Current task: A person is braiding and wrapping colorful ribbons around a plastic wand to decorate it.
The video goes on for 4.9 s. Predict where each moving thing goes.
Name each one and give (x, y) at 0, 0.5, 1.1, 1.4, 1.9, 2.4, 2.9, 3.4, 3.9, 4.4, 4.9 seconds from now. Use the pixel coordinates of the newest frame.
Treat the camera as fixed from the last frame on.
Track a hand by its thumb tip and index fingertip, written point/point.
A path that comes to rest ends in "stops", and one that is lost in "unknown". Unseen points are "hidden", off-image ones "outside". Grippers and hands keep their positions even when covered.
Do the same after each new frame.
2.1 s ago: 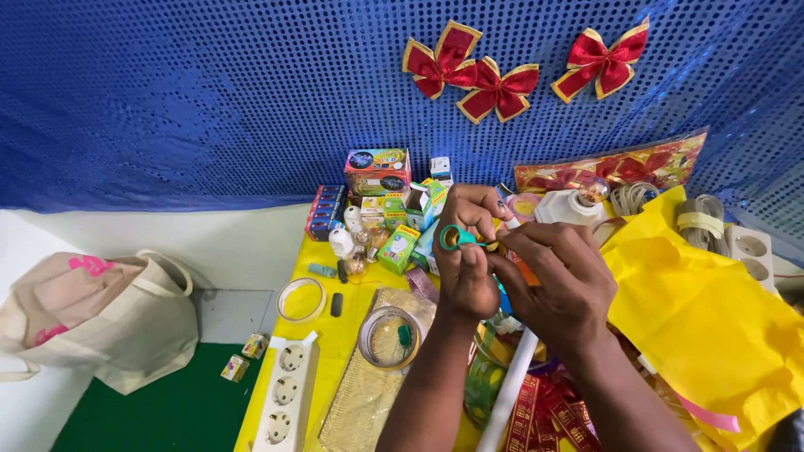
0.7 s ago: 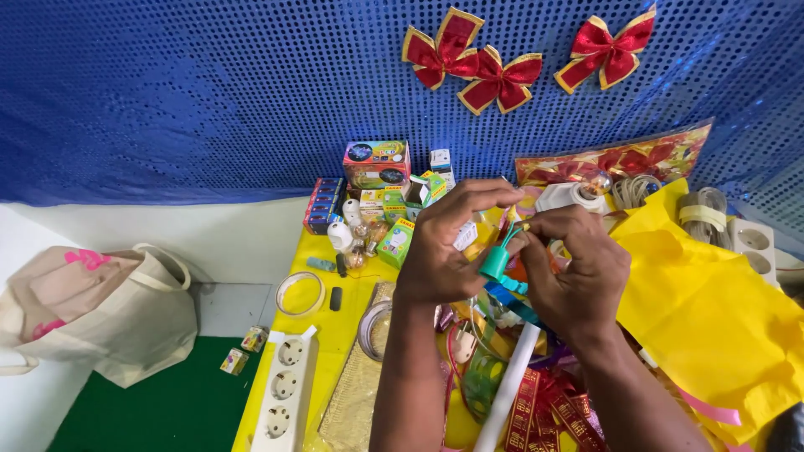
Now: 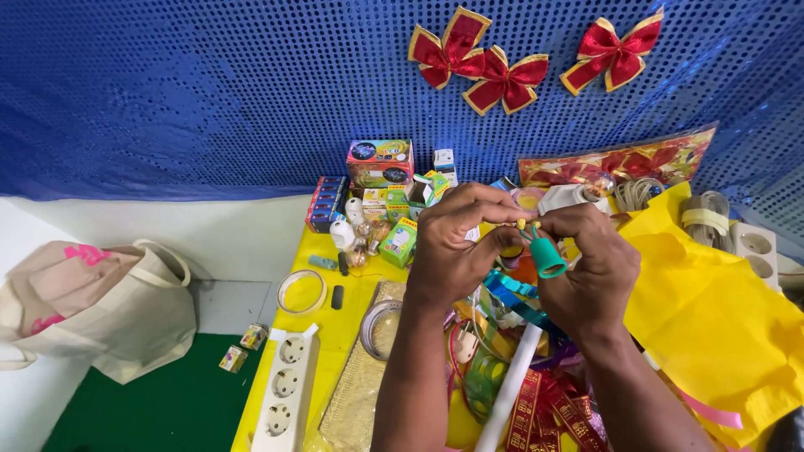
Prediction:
purple and yellow ribbon-wrapped wand: (525, 229) (524, 232) (504, 246) (497, 238) (480, 221) (474, 222) (472, 221) (470, 223) (467, 218) (461, 224) (474, 216)
green bulb socket with wire: (546, 257) (550, 243) (504, 208) (484, 196) (431, 195) (407, 205) (396, 206) (400, 220) (391, 217) (397, 223) (404, 209)
left hand: (532, 230)/(529, 217) (536, 232)/(529, 224) (509, 202)/(513, 200) (496, 195)/(502, 188) (456, 193)/(475, 174) (440, 188)/(458, 190) (427, 189)/(442, 196) (444, 204)/(436, 197) (422, 210)/(422, 202) (413, 223)/(425, 216) (428, 214)/(412, 170)
right hand: (537, 224)/(537, 236) (548, 221)/(538, 236) (520, 224)/(515, 212) (491, 258)/(496, 217) (480, 242)/(485, 221) (478, 242)/(484, 218) (484, 239)/(486, 220) (487, 245)/(489, 224) (485, 236)/(488, 214) (478, 237)/(486, 217) (480, 234)/(491, 210)

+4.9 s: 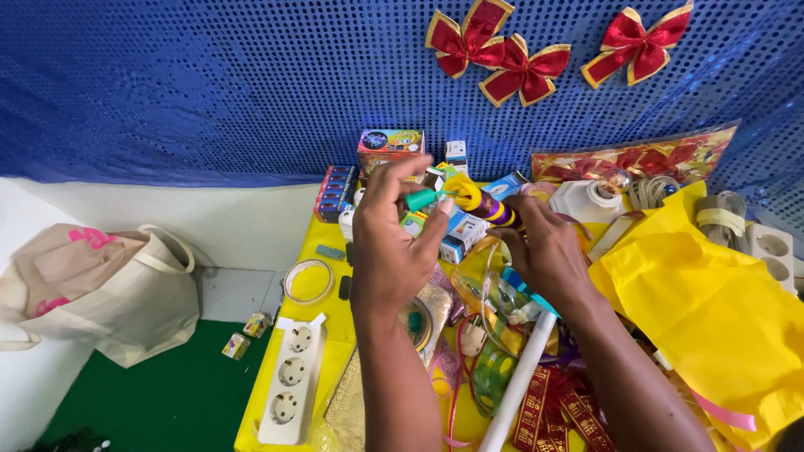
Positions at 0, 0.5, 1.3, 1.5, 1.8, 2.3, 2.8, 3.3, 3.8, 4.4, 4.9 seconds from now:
purple and yellow ribbon-wrapped wand: (490, 208) (516, 198) (596, 260) (601, 258) (596, 255) (511, 223) (450, 220) (454, 219) (585, 232) (577, 235) (570, 235)
green bulb socket with wire: (422, 200) (474, 190) (579, 265) (591, 241) (587, 242) (430, 209) (321, 207) (342, 207) (548, 222) (588, 225) (585, 226)
left hand: (446, 204)/(432, 160) (547, 214)/(547, 179) (612, 281)/(630, 223) (624, 284)/(630, 234) (625, 268)/(619, 230) (524, 207)/(514, 216) (359, 202)/(393, 186) (411, 200)/(428, 187) (610, 246)/(607, 201) (603, 245)/(591, 227) (605, 244)/(595, 221)
right hand: (494, 227)/(505, 204) (516, 225)/(523, 192) (608, 271)/(593, 252) (621, 264)/(614, 225) (613, 262)/(600, 237) (571, 217)/(553, 206) (537, 242)/(529, 237) (536, 241)/(526, 232) (598, 249)/(602, 194) (596, 242)/(601, 219) (599, 241)/(601, 222)

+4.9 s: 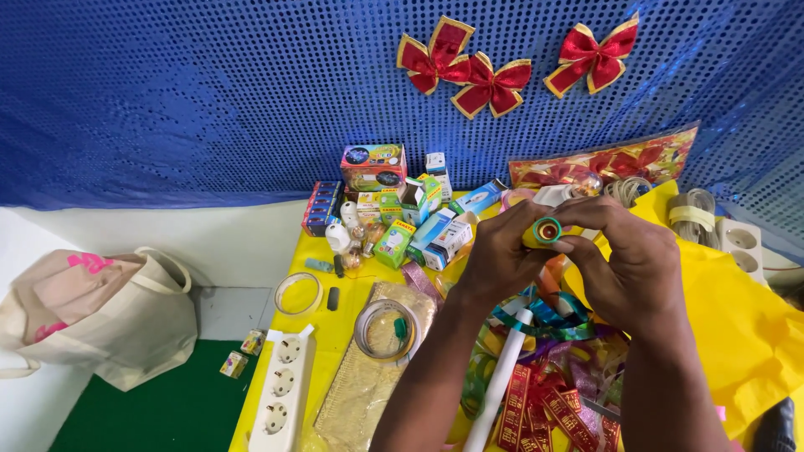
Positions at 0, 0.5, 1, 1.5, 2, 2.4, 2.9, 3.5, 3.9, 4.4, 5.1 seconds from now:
purple and yellow ribbon-wrapped wand: (535, 239) (534, 228) (539, 228) (531, 214) (534, 214) (539, 216) (542, 222) (547, 221) (552, 221) (547, 218) (540, 215)
green bulb socket with wire: (546, 230) (501, 230) (516, 239) (508, 231) (500, 221) (511, 213) (509, 214) (505, 218) (516, 225) (519, 227) (514, 219)
left hand: (569, 246)/(558, 225) (559, 239)/(550, 210) (551, 238)/(543, 194) (533, 224)/(535, 194) (525, 216)/(523, 210) (527, 216)/(532, 207) (532, 216)/(536, 214) (534, 216)/(534, 216) (545, 219)/(545, 213) (546, 221)/(540, 213) (542, 215)/(535, 209)
right hand: (561, 244)/(560, 226) (559, 248)/(552, 233) (560, 236)/(557, 220) (561, 229)/(551, 212) (555, 226)/(552, 220) (557, 216)/(551, 216) (561, 221)/(569, 218) (567, 213)/(571, 213) (570, 206)/(583, 206) (564, 209)/(569, 196) (556, 222)/(550, 198)

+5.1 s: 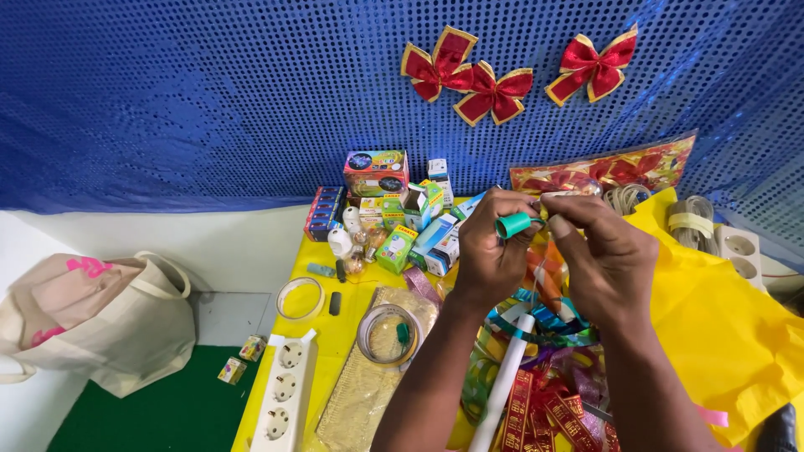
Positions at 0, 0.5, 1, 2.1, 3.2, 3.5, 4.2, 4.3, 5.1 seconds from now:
green bulb socket with wire: (514, 225) (511, 213) (516, 216) (501, 208) (508, 213) (507, 212) (510, 211) (507, 208) (519, 205)
left hand: (541, 221)/(534, 215) (536, 214)/(534, 204) (534, 214)/(534, 207) (521, 213)/(525, 210) (531, 205)/(535, 202) (522, 206)/(528, 205) (531, 223)/(524, 204) (529, 223)/(523, 206) (541, 226)/(534, 218)
right hand: (555, 228)/(549, 204) (542, 224)/(534, 212) (553, 222)/(548, 203) (547, 224)/(544, 222) (542, 215)/(539, 209) (541, 217)/(539, 201) (537, 226)/(554, 214) (540, 227)/(555, 216) (536, 221)/(539, 225)

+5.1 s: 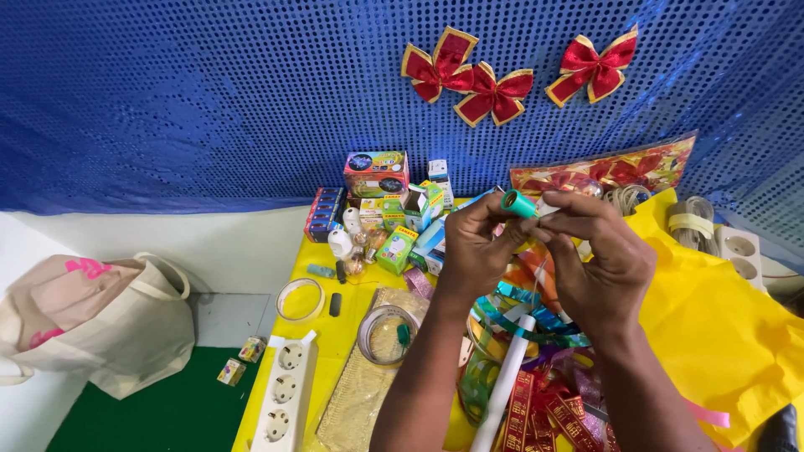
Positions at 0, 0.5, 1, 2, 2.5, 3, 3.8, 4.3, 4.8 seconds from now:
purple and yellow ribbon-wrapped wand: (533, 227) (544, 232) (545, 233) (544, 246) (541, 237) (539, 238) (536, 240) (531, 243) (530, 245)
green bulb socket with wire: (519, 205) (531, 212) (543, 203) (517, 231) (512, 239) (526, 249) (566, 230) (557, 235) (555, 236)
left hand: (541, 225)/(534, 218) (545, 234)/(535, 222) (575, 266)/(564, 236) (569, 250)/(564, 223) (563, 249)/(555, 186) (571, 261)/(576, 227) (573, 247)/(543, 207) (572, 255)/(547, 214) (571, 252)/(550, 219)
right hand: (536, 221)/(539, 224) (550, 241)/(565, 214) (569, 230)/(565, 202) (563, 248)/(551, 238) (566, 246)/(563, 229) (526, 265)/(527, 222) (571, 246)/(584, 216) (562, 250)/(577, 223) (561, 251)/(570, 224)

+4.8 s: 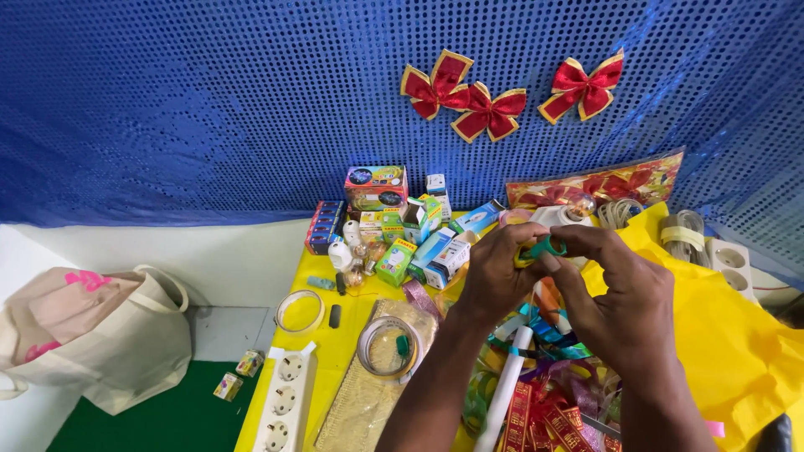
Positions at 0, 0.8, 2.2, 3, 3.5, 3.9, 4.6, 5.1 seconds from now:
purple and yellow ribbon-wrapped wand: (524, 257) (522, 261) (415, 252) (414, 255) (417, 256) (419, 259) (419, 260) (429, 262)
green bulb socket with wire: (548, 249) (537, 252) (308, 247) (320, 252) (332, 246) (341, 250) (345, 249) (368, 255)
left hand: (563, 264)/(543, 232) (566, 271)/(544, 238) (309, 257)/(338, 233) (314, 260)/(337, 226) (322, 258)/(327, 225) (328, 256)/(339, 228) (321, 258)/(343, 231) (338, 301)/(363, 217)
right hand: (554, 263)/(561, 236) (556, 260)/(553, 239) (499, 258)/(491, 257) (495, 262)/(481, 264) (489, 267)/(481, 273) (487, 269)/(487, 279) (487, 271)/(475, 275) (486, 276)/(469, 259)

